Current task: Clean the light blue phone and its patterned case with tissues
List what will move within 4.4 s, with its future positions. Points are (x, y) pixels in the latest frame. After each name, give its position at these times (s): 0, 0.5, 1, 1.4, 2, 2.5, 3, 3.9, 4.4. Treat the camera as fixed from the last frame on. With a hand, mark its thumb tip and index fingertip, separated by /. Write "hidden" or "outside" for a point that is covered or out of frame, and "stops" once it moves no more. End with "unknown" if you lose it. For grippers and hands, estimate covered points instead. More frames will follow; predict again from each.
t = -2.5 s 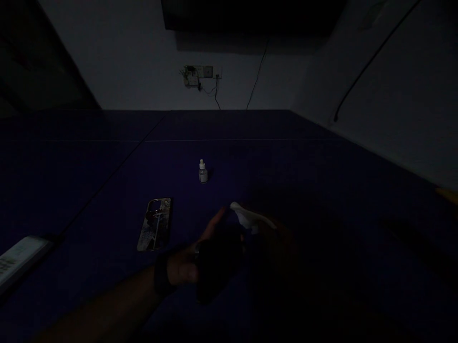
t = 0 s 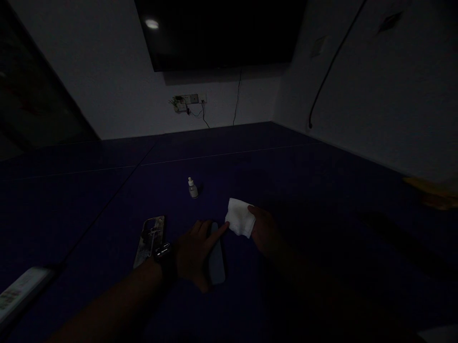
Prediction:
white tissue: (240, 217) (241, 217) (242, 214) (215, 228) (221, 227) (214, 231) (218, 226) (217, 232) (220, 229)
left hand: (212, 294)/(227, 225) (213, 295)/(222, 223) (213, 300)/(216, 223) (215, 315)/(224, 309) (214, 299)/(195, 238) (212, 298)/(196, 238) (212, 300)/(195, 238) stops
right hand: (246, 205)/(244, 208) (247, 205)/(245, 209) (249, 203)/(244, 208) (220, 242)/(207, 230) (225, 243)/(210, 232) (222, 247)/(205, 236) (226, 243)/(209, 231) (227, 249)/(207, 238) (229, 246)/(209, 233)

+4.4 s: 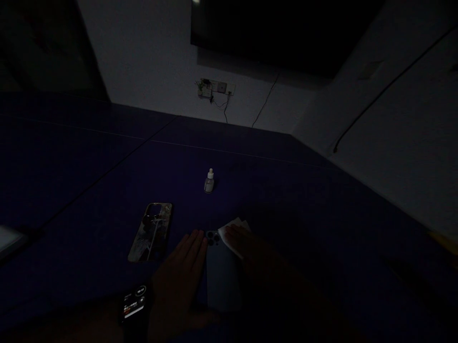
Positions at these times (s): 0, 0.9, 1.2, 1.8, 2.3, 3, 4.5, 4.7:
white tissue: (233, 236) (229, 240) (230, 240) (222, 230) (223, 231) (220, 235) (218, 239) (224, 239)
left hand: (217, 323)/(209, 242) (216, 323)/(208, 242) (216, 320)/(208, 242) (206, 279)/(208, 242) (217, 317)/(208, 243) stops
right hand: (241, 259)/(221, 237) (239, 265)/(218, 244) (239, 263)/(219, 242) (228, 243)/(214, 226) (231, 254)/(212, 233) (228, 258)/(208, 236) (228, 264)/(206, 244) (231, 260)/(209, 242)

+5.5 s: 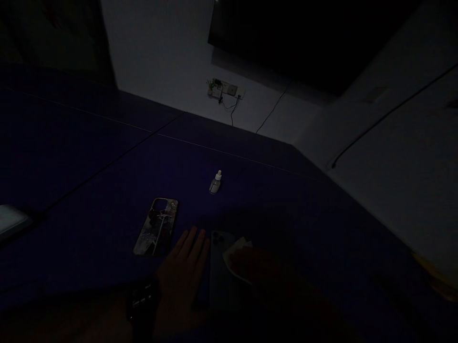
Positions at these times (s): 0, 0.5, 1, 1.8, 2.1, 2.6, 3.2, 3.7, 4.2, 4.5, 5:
white tissue: (237, 258) (226, 258) (236, 255) (234, 257) (234, 257) (234, 262) (232, 260) (233, 262) (228, 261) (230, 262) (228, 259)
left hand: (214, 294)/(210, 242) (214, 318)/(211, 243) stops
right hand: (249, 280)/(225, 265) (236, 288)/(220, 267) (236, 290)/(227, 261) (234, 292)/(224, 262) (233, 288)/(223, 264) (233, 287)/(223, 268) (228, 304)/(222, 262) (227, 298)/(222, 266) (220, 300)/(220, 269) stops

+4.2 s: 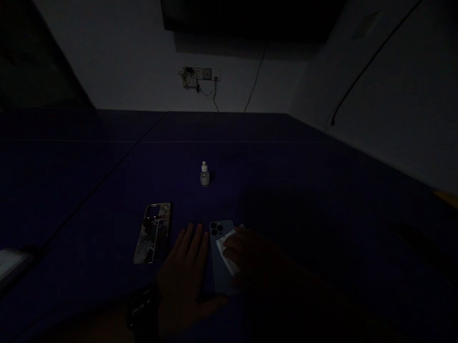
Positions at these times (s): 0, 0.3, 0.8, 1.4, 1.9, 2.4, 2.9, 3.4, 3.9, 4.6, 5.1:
white tissue: (231, 249) (233, 249) (229, 248) (233, 253) (230, 249) (238, 247) (226, 250) (223, 251) (225, 256) (222, 253) (221, 253)
right hand: (228, 288)/(225, 258) (229, 288)/(224, 259) (229, 288)/(222, 258) (235, 288)/(223, 262) (235, 283)/(223, 258) (239, 276)/(226, 255) (227, 284)/(216, 255) (226, 288)/(214, 253) (229, 282)/(215, 258) (226, 288)/(213, 256) (224, 291)/(210, 258)

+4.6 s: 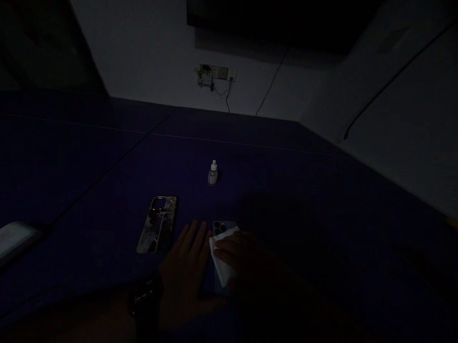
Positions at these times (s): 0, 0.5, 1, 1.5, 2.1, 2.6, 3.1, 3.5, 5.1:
white tissue: (225, 253) (224, 253) (223, 255) (223, 257) (229, 261) (239, 252) (239, 234) (239, 233) (235, 230)
left hand: (225, 305)/(214, 237) (225, 306)/(215, 237) (225, 305)/(214, 236) (225, 304)/(215, 237) (225, 305)/(214, 234) (225, 305)/(214, 234) (225, 305)/(214, 234) (224, 302)/(215, 235) outside
right hand: (226, 289)/(215, 255) (225, 291)/(213, 257) (224, 288)/(212, 257) (225, 289)/(212, 260) (231, 279)/(219, 265) (237, 260)/(227, 252) (240, 245)/(229, 230) (240, 244)/(228, 229) (235, 243)/(226, 230)

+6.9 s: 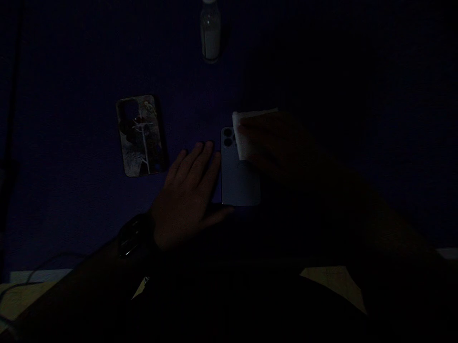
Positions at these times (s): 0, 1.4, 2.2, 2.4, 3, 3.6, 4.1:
white tissue: (252, 132) (245, 141) (239, 145) (253, 138) (245, 144) (261, 139) (255, 143)
right hand: (246, 158)/(238, 131) (247, 164)/(231, 146) (242, 169)/(223, 153) (253, 154)/(237, 143) (248, 166)/(231, 150) (261, 155)/(246, 142) (259, 160)/(241, 147)

